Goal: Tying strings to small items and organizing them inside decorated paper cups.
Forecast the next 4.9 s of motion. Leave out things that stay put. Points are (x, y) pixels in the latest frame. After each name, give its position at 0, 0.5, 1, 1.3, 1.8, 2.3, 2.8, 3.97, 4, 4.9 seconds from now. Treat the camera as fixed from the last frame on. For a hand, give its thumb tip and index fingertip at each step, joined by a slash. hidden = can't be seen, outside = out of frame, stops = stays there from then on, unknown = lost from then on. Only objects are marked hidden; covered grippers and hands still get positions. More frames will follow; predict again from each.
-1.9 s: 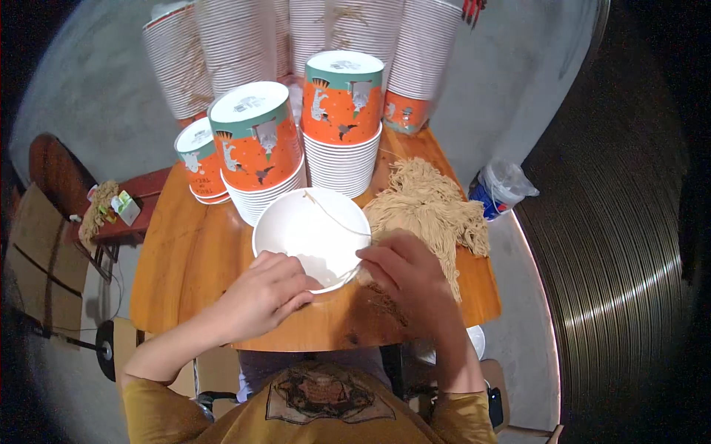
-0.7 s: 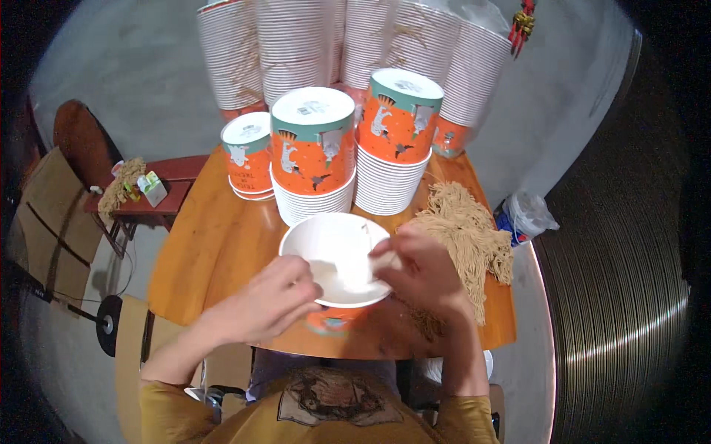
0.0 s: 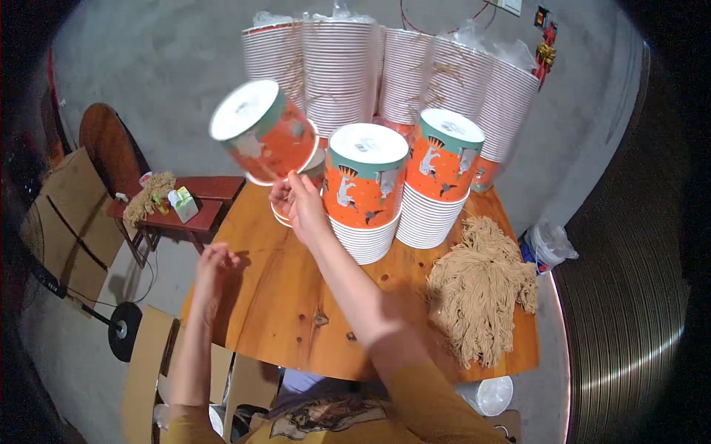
orange Halloween paper cup: (264, 131) (262, 189) stops
orange Halloween paper cup: (366, 178) (366, 178) (358, 175) (356, 172) (400, 105) (378, 269) (373, 270) stops
piece of tan string: hidden hidden hidden hidden hidden hidden hidden (395, 334) (398, 331) (357, 351)
left hand: (218, 248)/(221, 247) (230, 260)/(233, 256) (337, 251)/(313, 226) (352, 232)/(313, 212) (367, 234)/(322, 191) (374, 316)/(403, 289) (374, 328)/(403, 303) (361, 344)/(361, 344) (357, 342)/(357, 343) (342, 354)/(342, 347)
right hand: (290, 175)/(281, 180) (264, 229)/(267, 231) (375, 173)/(380, 158) (374, 163)/(378, 151) (467, 121)/(474, 110) (472, 281)/(471, 277) (462, 280)/(464, 280) (443, 316)/(442, 316) (449, 314)/(448, 315) (410, 353)/(417, 334)

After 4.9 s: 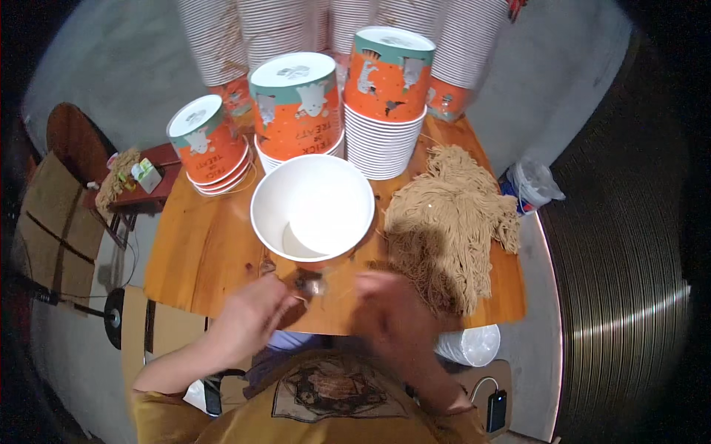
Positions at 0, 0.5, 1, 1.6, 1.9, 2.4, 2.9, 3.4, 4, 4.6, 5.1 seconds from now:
orange Halloween paper cup: (312, 211) (312, 211) (317, 204) (319, 202) (315, 200) (328, 191) (323, 195) (328, 195) (333, 197) stops
piece of tan string: (306, 300) (352, 280) (361, 250) (360, 244) (357, 245) (356, 225) (360, 219) (369, 224) (384, 234) (369, 247) (375, 240)
left hand: (289, 304)/(288, 296) (339, 290)/(354, 267) (338, 259)/(338, 235) (336, 239)/(344, 220) (347, 238)/(344, 237) (349, 230)/(350, 222) (355, 242)/(357, 237) (366, 238)/(369, 238) (379, 237)/(375, 241) (376, 237)/(379, 239) (366, 238)/(377, 233)
right hand: (364, 301)/(371, 278) (356, 283)/(358, 280) (366, 260)/(371, 260) (359, 251)/(367, 250) (360, 249)/(367, 246) (356, 242)/(359, 237) (364, 229)/(360, 229) (375, 216)/(368, 205) (397, 240)/(399, 230) (372, 254)/(375, 244) (392, 251)/(384, 241)

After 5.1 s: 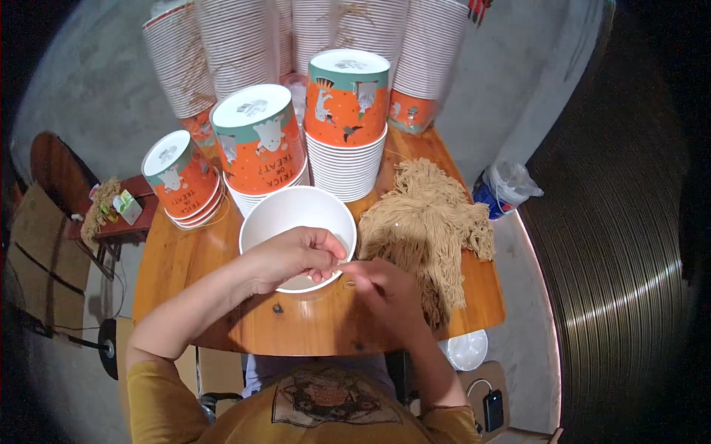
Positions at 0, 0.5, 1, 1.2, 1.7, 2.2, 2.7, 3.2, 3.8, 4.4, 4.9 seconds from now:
left hand: (331, 265)/(342, 259) (328, 265)/(337, 249) (324, 270)/(348, 249) (319, 272)/(343, 250) (311, 266)/(321, 254) (321, 269)/(316, 265) (319, 268)/(321, 244) (323, 263)/(323, 237) (326, 261)/(327, 240) (329, 267)/(336, 248) (327, 265)/(325, 260)
right hand: (357, 276)/(349, 266) (350, 267)/(350, 259) (337, 273)/(341, 265) (335, 272)/(340, 271) (330, 275)/(338, 274) (331, 275)/(337, 274) (335, 274)/(339, 274) (338, 265)/(340, 264) (343, 273)/(343, 263) (345, 265)/(347, 261) (353, 272)/(354, 258)

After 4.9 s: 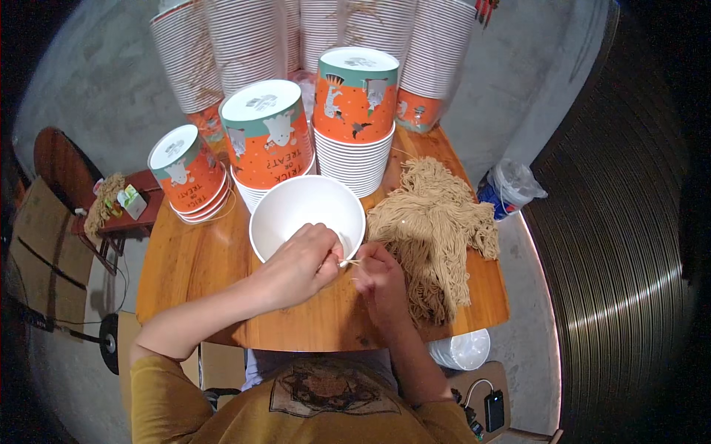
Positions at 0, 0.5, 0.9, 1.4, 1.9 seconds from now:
orange Halloween paper cup: (307, 223) (312, 226) (313, 232) (324, 247) (322, 250)
piece of tan string: (349, 262) (346, 268) (356, 260) (308, 269) (299, 264)
left hand: (333, 260)/(331, 255) (339, 263)/(336, 258) (319, 287)/(320, 275) (298, 284)/(288, 274) (280, 288)/(279, 278)
right hand: (359, 268)/(360, 254) (350, 276)/(353, 271) (371, 255)/(372, 245) (316, 253)/(322, 249) (317, 251)/(324, 247)

